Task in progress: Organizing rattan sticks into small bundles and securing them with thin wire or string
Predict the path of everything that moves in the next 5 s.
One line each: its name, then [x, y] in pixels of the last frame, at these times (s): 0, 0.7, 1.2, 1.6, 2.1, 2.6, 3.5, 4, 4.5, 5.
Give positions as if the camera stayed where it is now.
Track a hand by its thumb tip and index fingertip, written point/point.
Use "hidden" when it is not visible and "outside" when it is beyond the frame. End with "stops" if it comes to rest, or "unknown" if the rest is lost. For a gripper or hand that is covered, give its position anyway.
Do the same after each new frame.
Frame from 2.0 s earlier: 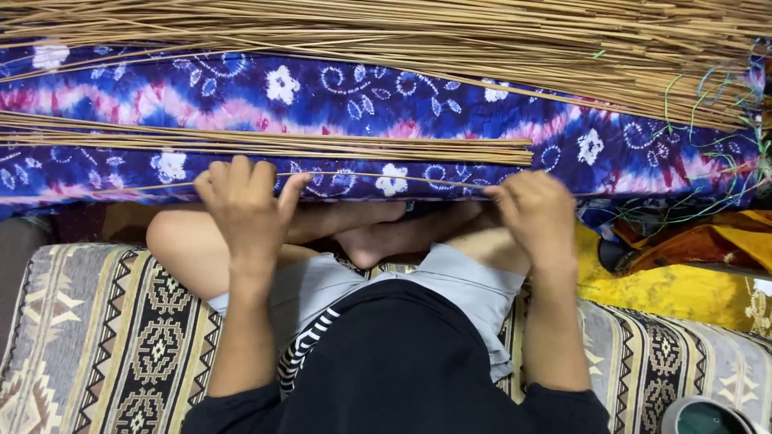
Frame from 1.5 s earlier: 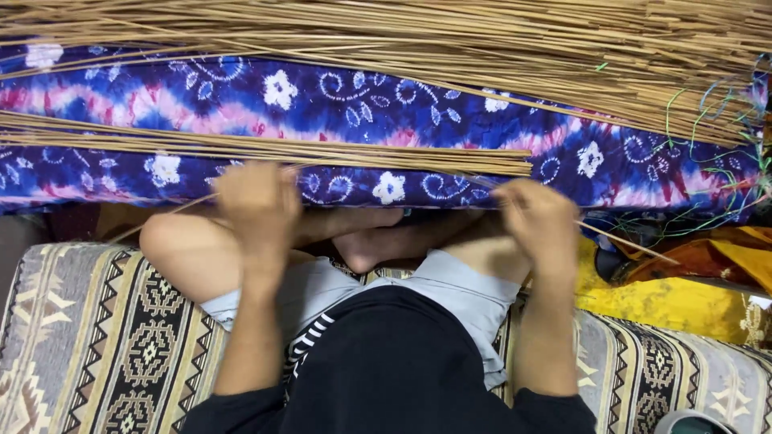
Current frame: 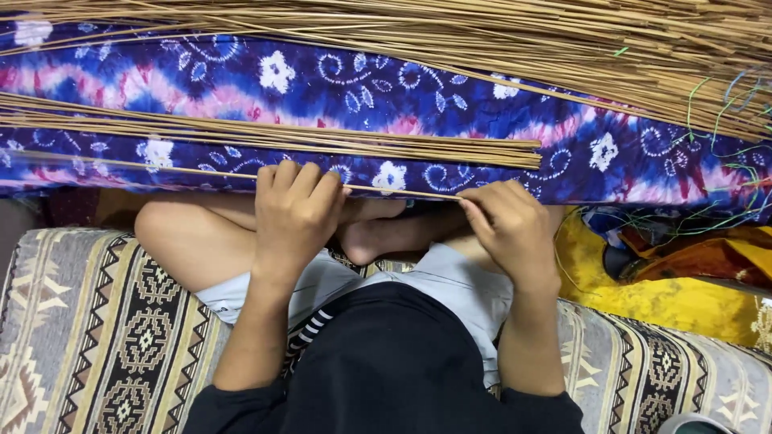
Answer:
single thin rattan stick: [374, 189] [385, 155] [386, 184] [374, 164] [323, 185] [345, 168] [333, 172] [310, 139] hidden hidden
left hand: [347, 181]/[335, 178] [301, 159]/[281, 179] [327, 180]/[307, 195] [238, 162]/[224, 173] [302, 183]/[281, 192] [273, 172]/[266, 185] [276, 171]/[268, 176] [302, 133]/[286, 137] [293, 120]/[277, 122] [288, 115]/[269, 116]
right hand: [464, 200]/[461, 198] [523, 185]/[522, 186] [477, 205]/[475, 204] [500, 199]/[504, 200] [464, 192]/[475, 191] [473, 209]/[474, 213] [480, 189]/[491, 190] [511, 147]/[510, 144] [517, 141]/[510, 136] [497, 169]/[507, 134]

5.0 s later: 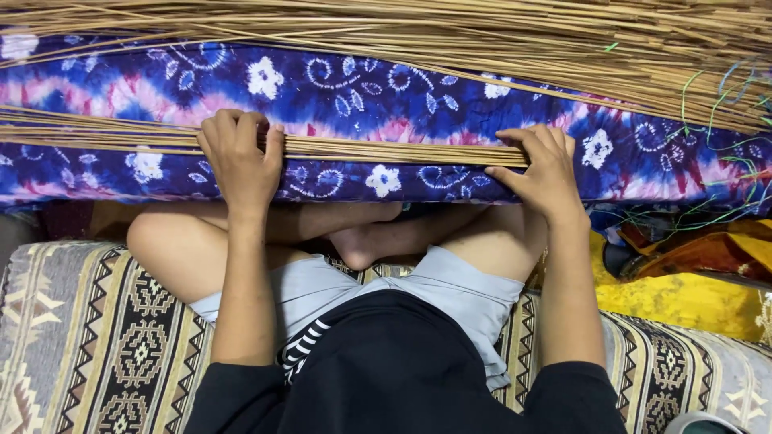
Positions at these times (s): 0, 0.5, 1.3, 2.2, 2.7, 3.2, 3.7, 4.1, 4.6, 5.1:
small bundle of rattan sticks: [275, 146] [276, 150] [278, 145] [285, 150] [293, 151] [294, 150] [294, 150] [293, 148] [288, 138] [288, 133]
left hand: [283, 124]/[264, 126] [277, 124]/[265, 129] [343, 169]/[305, 137] [329, 132]/[314, 150] [337, 128]/[321, 149] [341, 132]/[325, 149] [348, 126]/[317, 150] [349, 122]/[313, 147] [364, 144]/[337, 136] [366, 141]/[338, 133]
right hand: [491, 173]/[500, 137] [482, 174]/[501, 154] [505, 166]/[503, 149] [589, 130]/[524, 94] [581, 127]/[527, 102] [566, 127]/[521, 113] [504, 146]/[499, 160] [478, 168]/[484, 163] [483, 151]/[504, 141] [489, 155]/[514, 141]

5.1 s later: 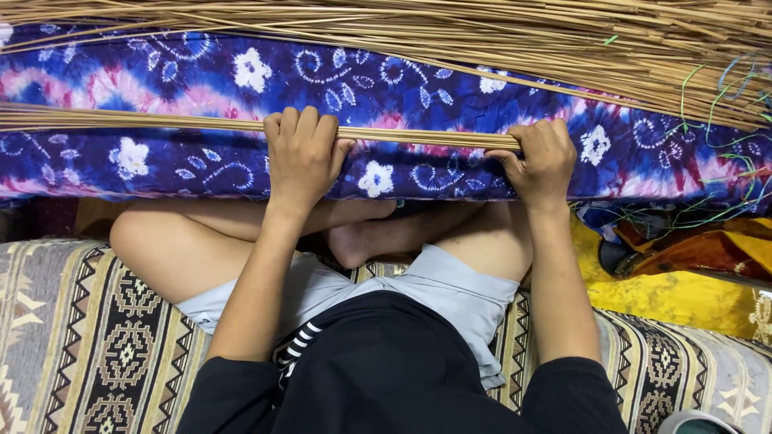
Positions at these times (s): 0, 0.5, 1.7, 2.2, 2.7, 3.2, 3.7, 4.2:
small bundle of rattan sticks: [280, 128] [281, 130] [285, 132] [280, 131] [292, 143] [313, 149] [333, 146] [336, 145]
left hand: [361, 137]/[331, 128] [364, 137]/[333, 125] [352, 139]/[330, 136] [356, 139]/[325, 139] [366, 154]/[334, 150] [388, 159]/[357, 151] [322, 151]/[291, 145] [321, 149]/[289, 142]
right hand: [485, 151]/[510, 137] [487, 142]/[508, 134] [595, 124]/[531, 72] [551, 125]/[489, 111] [507, 125]/[495, 128] [466, 163]/[472, 142] [492, 163]/[501, 150] [486, 159]/[500, 145]

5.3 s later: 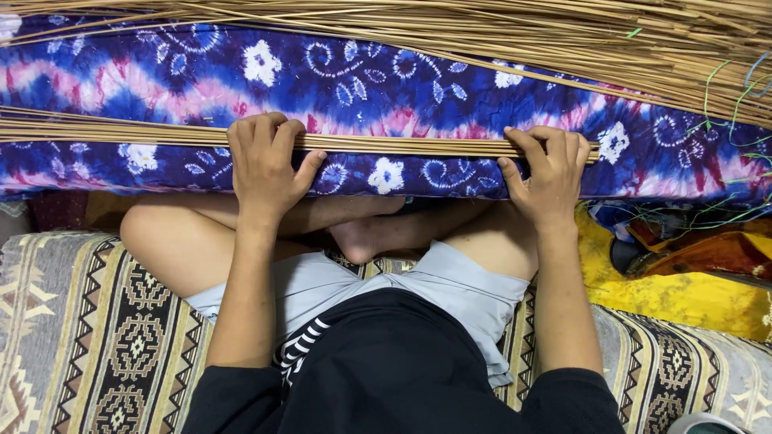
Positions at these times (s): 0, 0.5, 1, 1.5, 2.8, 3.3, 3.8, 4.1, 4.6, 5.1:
left hand: [330, 150]/[300, 130] [323, 147]/[305, 132] [310, 144]/[306, 133] [309, 141]/[305, 141] [310, 146]/[305, 132] [336, 173]/[308, 114] [344, 178]/[307, 112] [342, 170]/[306, 113] [350, 111]/[328, 65] [370, 104]/[344, 45]
right hand: [496, 157]/[505, 130] [507, 151]/[504, 134] [505, 151]/[501, 138] [507, 150]/[503, 136] [486, 184]/[508, 129] [483, 189]/[510, 129] [481, 188]/[509, 129] [481, 181]/[508, 129] [496, 131]/[499, 97] [488, 119]/[502, 80]

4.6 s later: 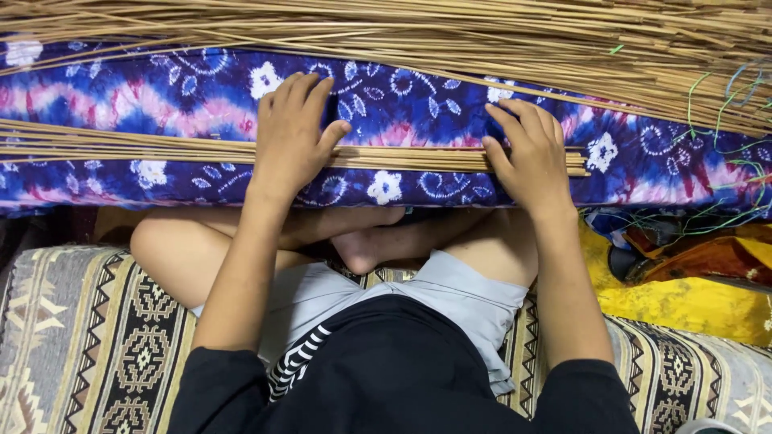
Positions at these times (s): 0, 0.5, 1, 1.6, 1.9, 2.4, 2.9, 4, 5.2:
single thin rattan stick: hidden [412, 75] [411, 70] [409, 77] [408, 79] [407, 94] [407, 108] [409, 126] [409, 120]
left hand: [347, 122]/[326, 80] [367, 115]/[341, 61] [358, 103]/[332, 58] [358, 107]/[333, 57] [358, 104]/[333, 58] [355, 101]/[332, 57] [333, 97]/[326, 85] [341, 93]/[321, 99] [344, 90]/[310, 54]
right hand: [486, 138]/[489, 106] [479, 128]/[492, 91] [481, 125]/[490, 89] [481, 126]/[490, 91] [481, 126]/[490, 92] [482, 126]/[486, 103] [489, 124]/[487, 114] [484, 126]/[496, 87] [486, 123]/[500, 80]

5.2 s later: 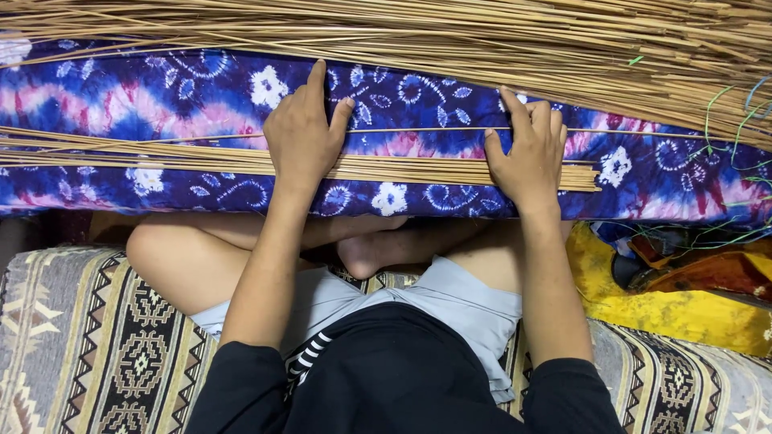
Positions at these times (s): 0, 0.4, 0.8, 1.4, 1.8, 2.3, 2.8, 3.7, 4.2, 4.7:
single thin rattan stick: [413, 129] [413, 129] [412, 128] [413, 129] [413, 127] [411, 125] [409, 123] [391, 180] [403, 213] [364, 204]
left hand: [348, 98]/[313, 61] [349, 98]/[312, 54] [349, 97]/[313, 53] [350, 99]/[320, 52] [352, 95]/[315, 60] [360, 126]/[347, 122] [354, 119]/[342, 118] [321, 179]/[309, 191] [392, 213]/[381, 219] [339, 203]/[326, 219]
right hand: [491, 133]/[507, 90] [493, 133]/[518, 79] [493, 132]/[516, 78] [492, 133]/[509, 85] [494, 129]/[501, 124] [489, 130]/[499, 127] [488, 129]/[493, 124] [464, 181]/[461, 176] [438, 216]/[439, 209] [483, 203]/[480, 207]

